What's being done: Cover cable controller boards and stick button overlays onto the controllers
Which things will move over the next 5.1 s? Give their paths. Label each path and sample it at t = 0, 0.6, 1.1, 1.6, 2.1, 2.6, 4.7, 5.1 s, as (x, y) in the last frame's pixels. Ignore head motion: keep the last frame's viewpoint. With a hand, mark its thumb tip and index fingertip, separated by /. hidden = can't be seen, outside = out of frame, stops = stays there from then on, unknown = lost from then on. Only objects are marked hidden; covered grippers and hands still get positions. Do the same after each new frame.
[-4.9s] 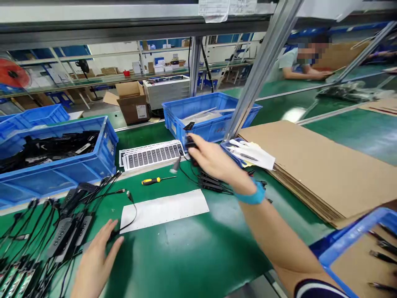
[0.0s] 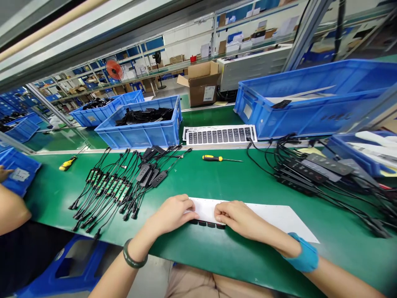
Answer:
white sheet of button overlays: (248, 219) (241, 215) (240, 217) (225, 216) (226, 218) (224, 216) (221, 211) (211, 207)
left hand: (198, 216)/(195, 214) (218, 219)/(212, 214) (230, 225)/(221, 217) (216, 228)/(213, 226) (212, 219)/(211, 222) (222, 223)/(222, 228) (236, 222)/(230, 213) (244, 217)/(239, 219)
right hand: (218, 215)/(224, 224) (232, 219)/(237, 228) (233, 222)/(242, 232) (214, 224)/(222, 233) (230, 230)/(230, 237) (230, 224)/(228, 231) (243, 218)/(251, 223) (262, 219)/(260, 227)

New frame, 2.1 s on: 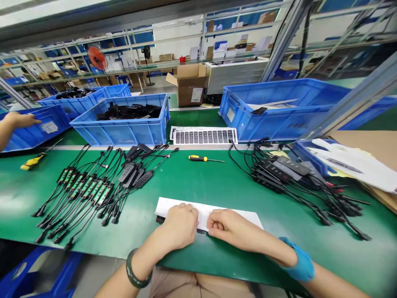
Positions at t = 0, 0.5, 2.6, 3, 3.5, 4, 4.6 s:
white sheet of button overlays: (208, 217) (207, 215) (204, 210) (195, 207) (194, 207) (194, 210) (202, 207)
left hand: (196, 220)/(195, 222) (205, 222)/(205, 227) (218, 220)/(213, 212) (225, 215)/(220, 217) (231, 216)/(223, 215) (227, 209)/(223, 210) (212, 211)/(210, 215)
right hand: (212, 229)/(212, 236) (212, 222)/(210, 230) (224, 216)/(231, 221) (240, 216)/(239, 224) (243, 218)/(244, 224) (245, 210)/(246, 215) (236, 209)/(239, 216)

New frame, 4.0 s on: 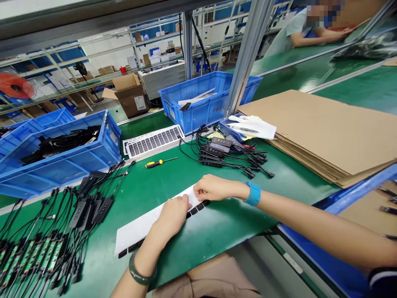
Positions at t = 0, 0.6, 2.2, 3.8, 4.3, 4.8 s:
white sheet of button overlays: (160, 220) (165, 214) (168, 213) (166, 200) (153, 185) (154, 179)
left hand: (188, 204)/(186, 206) (175, 213)/(175, 217) (139, 234)/(134, 228) unknown
right hand: (200, 198)/(202, 201) (193, 201)/(197, 205) (190, 202)/(198, 207) (194, 171)/(196, 173) unknown

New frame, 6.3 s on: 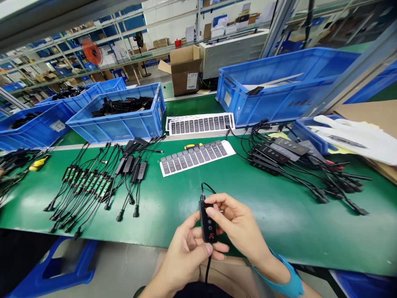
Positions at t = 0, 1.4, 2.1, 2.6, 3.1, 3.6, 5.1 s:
black cable controller: (207, 221) (209, 224) (209, 231) (208, 224) (295, 125) hidden hidden
black cable controller: (142, 171) (142, 171) (142, 171) (142, 171) (142, 171) (142, 171) (174, 224)
black button overlay: (210, 223) (210, 227) (210, 232) (209, 224) (295, 125) hidden hidden
black button overlay: hidden hidden hidden hidden (223, 148) (220, 155) (180, 224)
left hand: (219, 244)/(212, 211) (223, 240)/(214, 212) (224, 248)/(223, 236) (214, 226)/(222, 228) (184, 187)/(181, 169) (176, 180)/(177, 167) (180, 239)/(171, 206)
right hand: (205, 208)/(205, 205) (206, 210)/(204, 208) (207, 207)/(200, 213) (210, 218)/(200, 197) (298, 122)/(285, 112) (218, 146)/(217, 148) (181, 206)/(187, 206)

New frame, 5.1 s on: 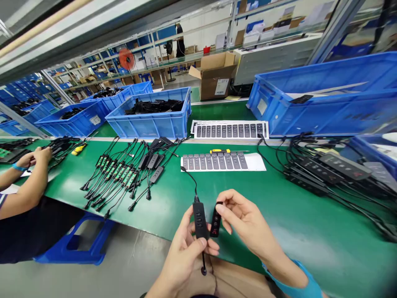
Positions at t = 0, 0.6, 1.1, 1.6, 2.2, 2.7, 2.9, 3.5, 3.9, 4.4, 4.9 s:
black cable controller: (200, 222) (206, 228) (206, 229) (206, 230) (206, 231) (199, 233) (199, 229) (356, 137) hidden hidden hidden
black cable controller: (156, 175) (156, 175) (156, 175) (156, 175) (156, 175) (156, 175) (156, 175) (156, 175) (156, 175) (156, 169) (167, 187)
black button overlay: (216, 219) (210, 227) (207, 227) (206, 228) (205, 230) (198, 230) (198, 226) (363, 135) hidden hidden hidden
black button overlay: (243, 161) (243, 161) (243, 161) (243, 161) (243, 161) (243, 161) (243, 161) (243, 161) (248, 159) (296, 167) (232, 197)
left hand: (209, 236)/(197, 204) (217, 249)/(211, 216) (217, 249)/(210, 216) (215, 244)/(207, 215) (213, 243)/(208, 217) (203, 230)/(210, 232) (201, 226)/(210, 231) (207, 188)/(206, 173) (207, 185)/(204, 169) (167, 178)/(162, 169) (174, 195)/(170, 185)
right hand: (215, 203)/(217, 206) (206, 214)/(206, 215) (204, 214)/(204, 214) (203, 216)/(201, 214) (202, 217)/(208, 200) (200, 208)/(191, 210) (201, 224)/(192, 206) (360, 139)/(341, 121) (249, 153)/(246, 153) (304, 144)/(309, 157) (241, 193)/(239, 189)

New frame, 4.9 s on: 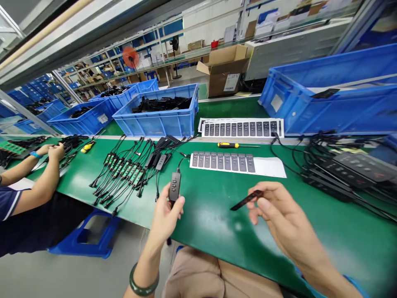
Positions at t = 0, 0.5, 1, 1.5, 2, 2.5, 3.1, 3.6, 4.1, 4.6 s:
black cable controller: (174, 187) (214, 220) (215, 222) (214, 222) (214, 222) (213, 222) (211, 224) (206, 225) (205, 195) outside
black button overlay: (246, 200) (218, 221) (218, 224) (217, 224) (217, 224) (215, 224) (212, 226) (206, 226) (204, 195) (395, 140)
left hand: (182, 195)/(177, 185) (227, 240)/(219, 213) (230, 242)/(223, 215) (227, 242)/(221, 215) (227, 241)/(221, 214) (227, 236)/(220, 214) (223, 238)/(218, 218) (212, 228)/(217, 227) (194, 213)/(203, 203) (202, 203)/(203, 191)
right hand: (255, 196)/(253, 192) (213, 209)/(212, 205) (213, 212)/(211, 208) (212, 213)/(210, 209) (213, 212)/(210, 209) (210, 213)/(209, 209) (208, 222)/(208, 192) (204, 201)/(195, 200) (207, 183)/(196, 168) (390, 137)/(377, 128)

